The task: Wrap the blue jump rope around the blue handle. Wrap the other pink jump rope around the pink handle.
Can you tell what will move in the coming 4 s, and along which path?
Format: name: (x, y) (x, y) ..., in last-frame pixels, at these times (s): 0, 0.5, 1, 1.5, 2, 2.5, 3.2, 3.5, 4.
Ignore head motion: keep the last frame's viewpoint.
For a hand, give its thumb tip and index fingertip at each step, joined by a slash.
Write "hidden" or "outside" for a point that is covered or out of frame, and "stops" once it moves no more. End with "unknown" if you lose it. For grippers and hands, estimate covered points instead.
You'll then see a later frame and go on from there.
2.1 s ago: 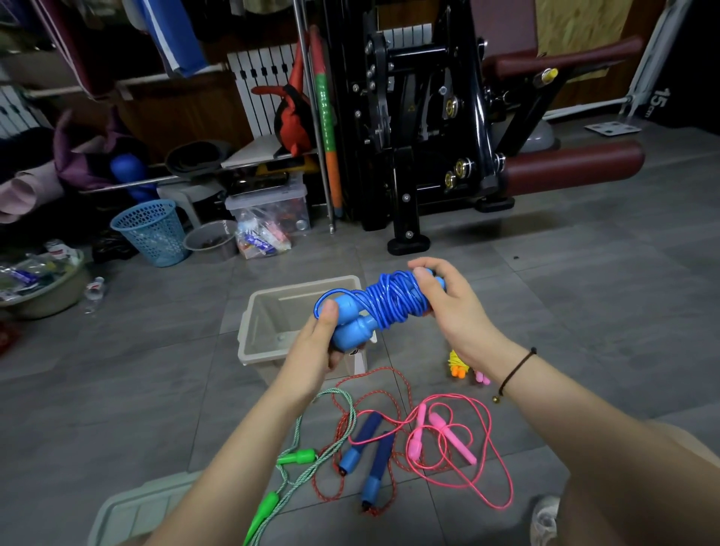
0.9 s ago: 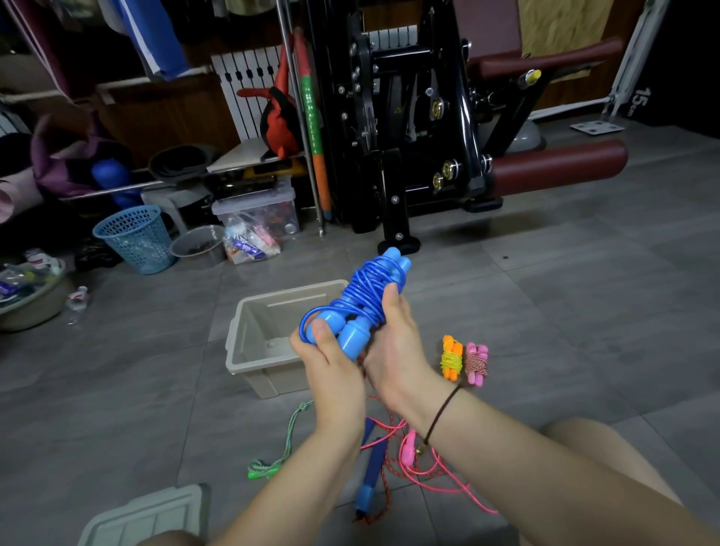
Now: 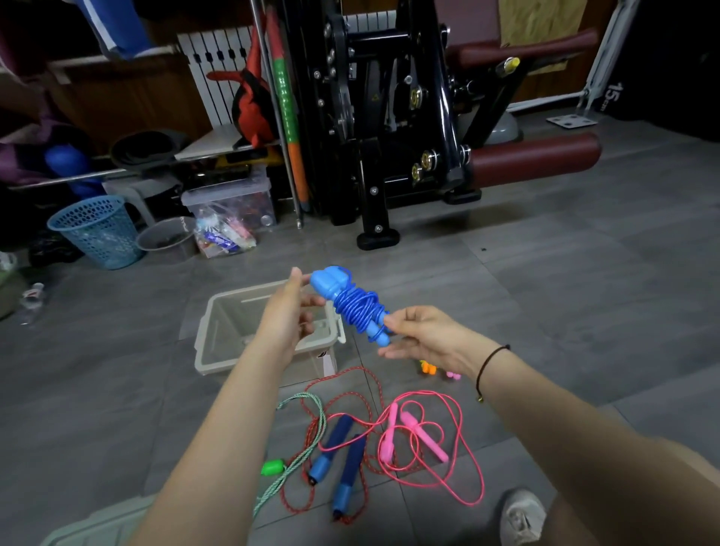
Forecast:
blue jump rope with light blue handles: (353, 304) (383, 347) (400, 343) (401, 353) stops
bright pink jump rope with pink handles: (415, 439) (415, 439) (415, 439) (415, 439) (395, 435) (387, 405) (340, 319) (315, 348) (310, 304)
left hand: (298, 271)/(321, 280) (361, 342)/(360, 317) (343, 418)/(346, 402) (346, 427)/(350, 414) (366, 430)/(367, 412) (352, 419)/(357, 411) (268, 290)/(265, 293) (289, 295)/(233, 247) (335, 301)/(326, 251)
right hand: (382, 323)/(384, 327) (392, 371)/(389, 361) (404, 361)/(403, 354) (405, 365)/(416, 361) (382, 424)/(390, 401) (375, 386)/(371, 387) (344, 302)/(313, 258) (333, 322)/(328, 248) (323, 276)/(339, 221)

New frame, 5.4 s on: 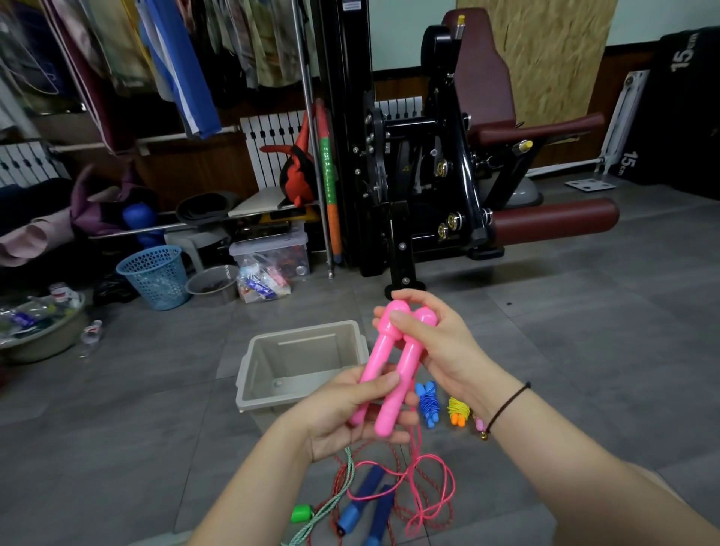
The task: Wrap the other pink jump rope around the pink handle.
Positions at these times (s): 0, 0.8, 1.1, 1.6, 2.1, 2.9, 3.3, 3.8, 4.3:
bright pink jump rope with pink handles: (394, 366) (397, 388) (394, 386) (392, 390) (397, 346) (366, 325) (347, 317) (363, 326) (372, 392)
left hand: (402, 384)/(411, 381) (421, 400)/(427, 413) (416, 407)/(430, 414) (413, 412)/(425, 419) (378, 339)/(390, 338) (321, 303)/(335, 328) (295, 298)/(309, 319) (318, 307)/(326, 330) (353, 346)/(349, 353)
right hand: (390, 319)/(390, 298) (377, 352)/(369, 314) (376, 351)/(371, 319) (375, 353)/(370, 321) (391, 313)/(400, 287) (395, 299)/(399, 285) (411, 302)/(394, 285) (369, 355)/(353, 364) (363, 346)/(414, 376)

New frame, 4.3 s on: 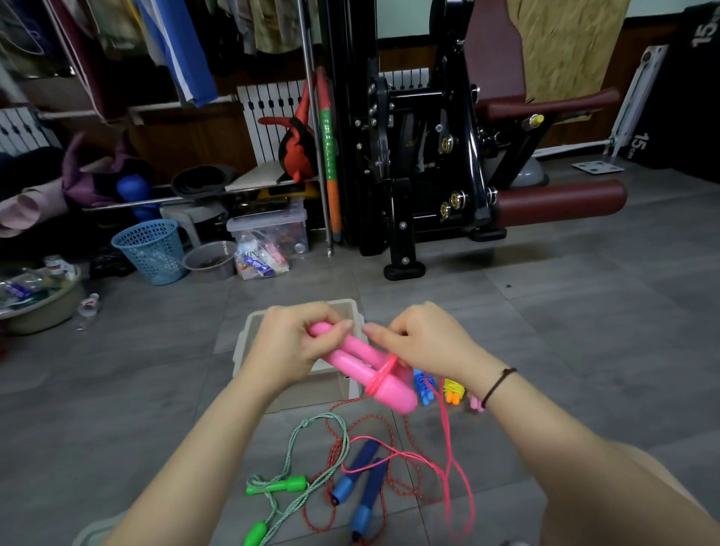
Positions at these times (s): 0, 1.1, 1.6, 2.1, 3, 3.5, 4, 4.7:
bright pink jump rope with pink handles: (369, 369) (350, 360) (340, 325) (326, 329) (321, 299) (344, 361) (355, 391) (314, 341)
left hand: (350, 322)/(346, 329) (316, 316)/(299, 338) (276, 293)/(303, 315) (284, 296)/(281, 319) (265, 292)/(284, 311) (324, 310)/(305, 318) (324, 316)/(324, 353) (279, 306)/(274, 328)
right hand: (361, 322)/(413, 354) (346, 320)/(358, 343) (374, 329)/(366, 338) (317, 372)/(321, 390) (344, 331)/(351, 358) (326, 344)/(350, 367) (334, 326)/(359, 358) (319, 359)/(323, 386)

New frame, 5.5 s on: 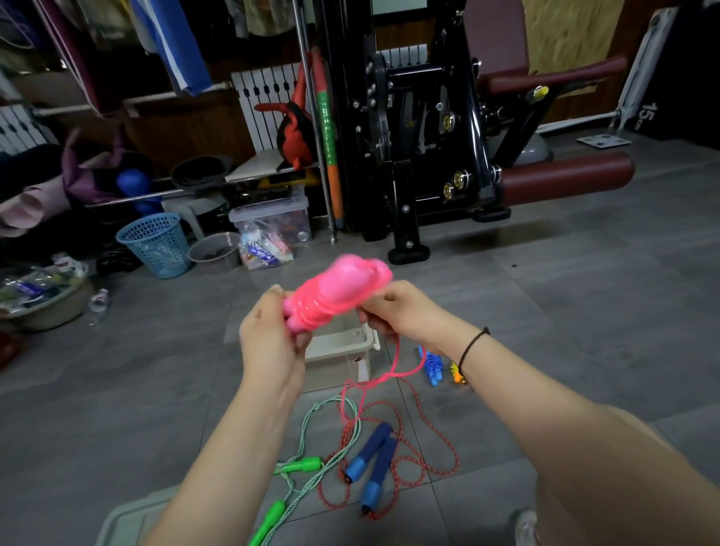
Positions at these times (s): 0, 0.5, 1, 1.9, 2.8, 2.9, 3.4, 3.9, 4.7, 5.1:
bright pink jump rope with pink handles: (326, 296) (311, 328) (332, 359) (321, 339) (299, 302) (306, 309) (368, 370) (376, 355) (349, 340) (359, 343)
left hand: (280, 293)/(287, 308) (274, 296)/(270, 316) (288, 303)/(304, 337) (286, 303)/(278, 329) (239, 291)/(262, 311) (251, 287)/(265, 311) (339, 314)/(329, 335) (326, 290)/(335, 308) (356, 303)/(352, 287) (354, 296)/(356, 289)
right hand: (357, 301)/(361, 320) (340, 339)/(335, 361) (360, 304)/(375, 334) (355, 308)/(363, 335) (345, 361)/(351, 378) (336, 389)/(333, 397) (357, 329)/(368, 344) (342, 300)/(328, 317) (349, 290)/(349, 285) (355, 288)/(368, 270)

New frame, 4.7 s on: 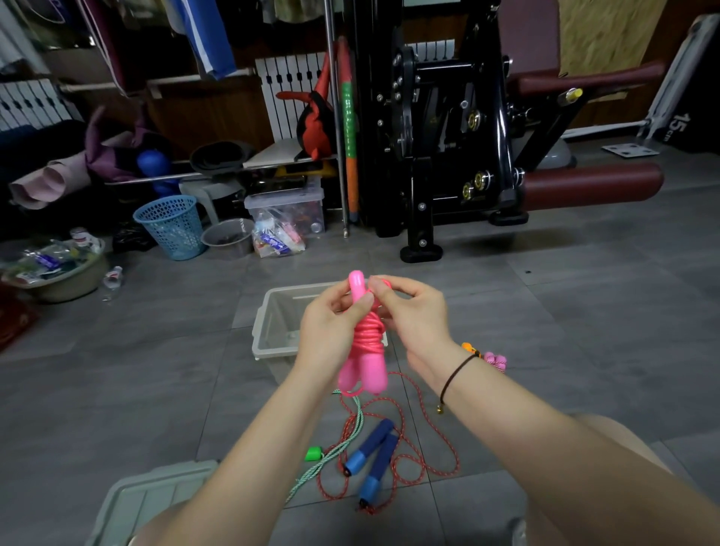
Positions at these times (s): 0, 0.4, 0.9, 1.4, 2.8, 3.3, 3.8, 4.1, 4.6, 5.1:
bright pink jump rope with pink handles: (364, 334) (373, 338) (391, 314) (401, 317) (405, 306) (408, 305) (405, 294) (379, 265) (403, 265) (400, 284)
left hand: (373, 297)/(370, 281) (373, 290)/(374, 283) (400, 276)/(403, 263) (413, 265)/(413, 253) (361, 263)/(358, 286) (350, 286)/(370, 291) (345, 271)/(375, 292) (320, 253)/(354, 267) (342, 255)/(363, 262) (354, 296)/(359, 317)
right hand: (368, 283)/(368, 278) (374, 282)/(387, 265) (403, 264)/(400, 276) (409, 270)/(396, 263) (459, 246)/(419, 285) (476, 235)/(446, 259) (470, 228)/(437, 254) (442, 230)/(420, 246) (440, 238)/(455, 209) (416, 256)/(448, 185)

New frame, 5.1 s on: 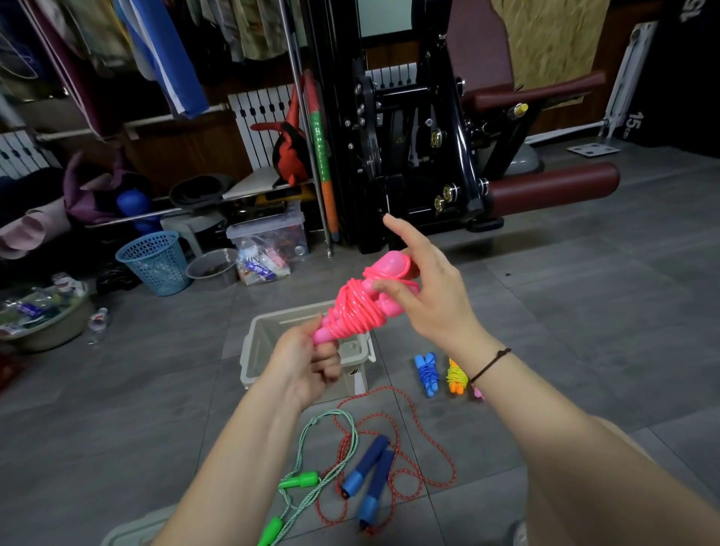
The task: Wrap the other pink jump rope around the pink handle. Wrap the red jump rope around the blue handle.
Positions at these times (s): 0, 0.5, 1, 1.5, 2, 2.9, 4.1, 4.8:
bright pink jump rope with pink handles: (360, 304) (364, 306) (386, 305) (435, 312) (482, 330) (411, 359) (405, 368) (405, 368)
red jump rope with dark blue handles: (371, 474) (371, 474) (371, 474) (371, 474) (371, 474) (371, 474) (377, 473) (383, 430)
left hand: (324, 318)/(325, 338) (318, 293)/(340, 313) (367, 342)/(370, 334) (431, 353)/(421, 328) (478, 361)/(478, 358) (415, 377)/(415, 376) (395, 438)/(392, 430) (393, 424)/(378, 398)
right hand: (369, 278)/(389, 212) (376, 307)/(381, 256) (409, 271)/(411, 261) (426, 298)/(440, 270) (465, 352)/(468, 310) (460, 416)/(459, 407) (425, 426)/(424, 418) (420, 421)/(419, 412)

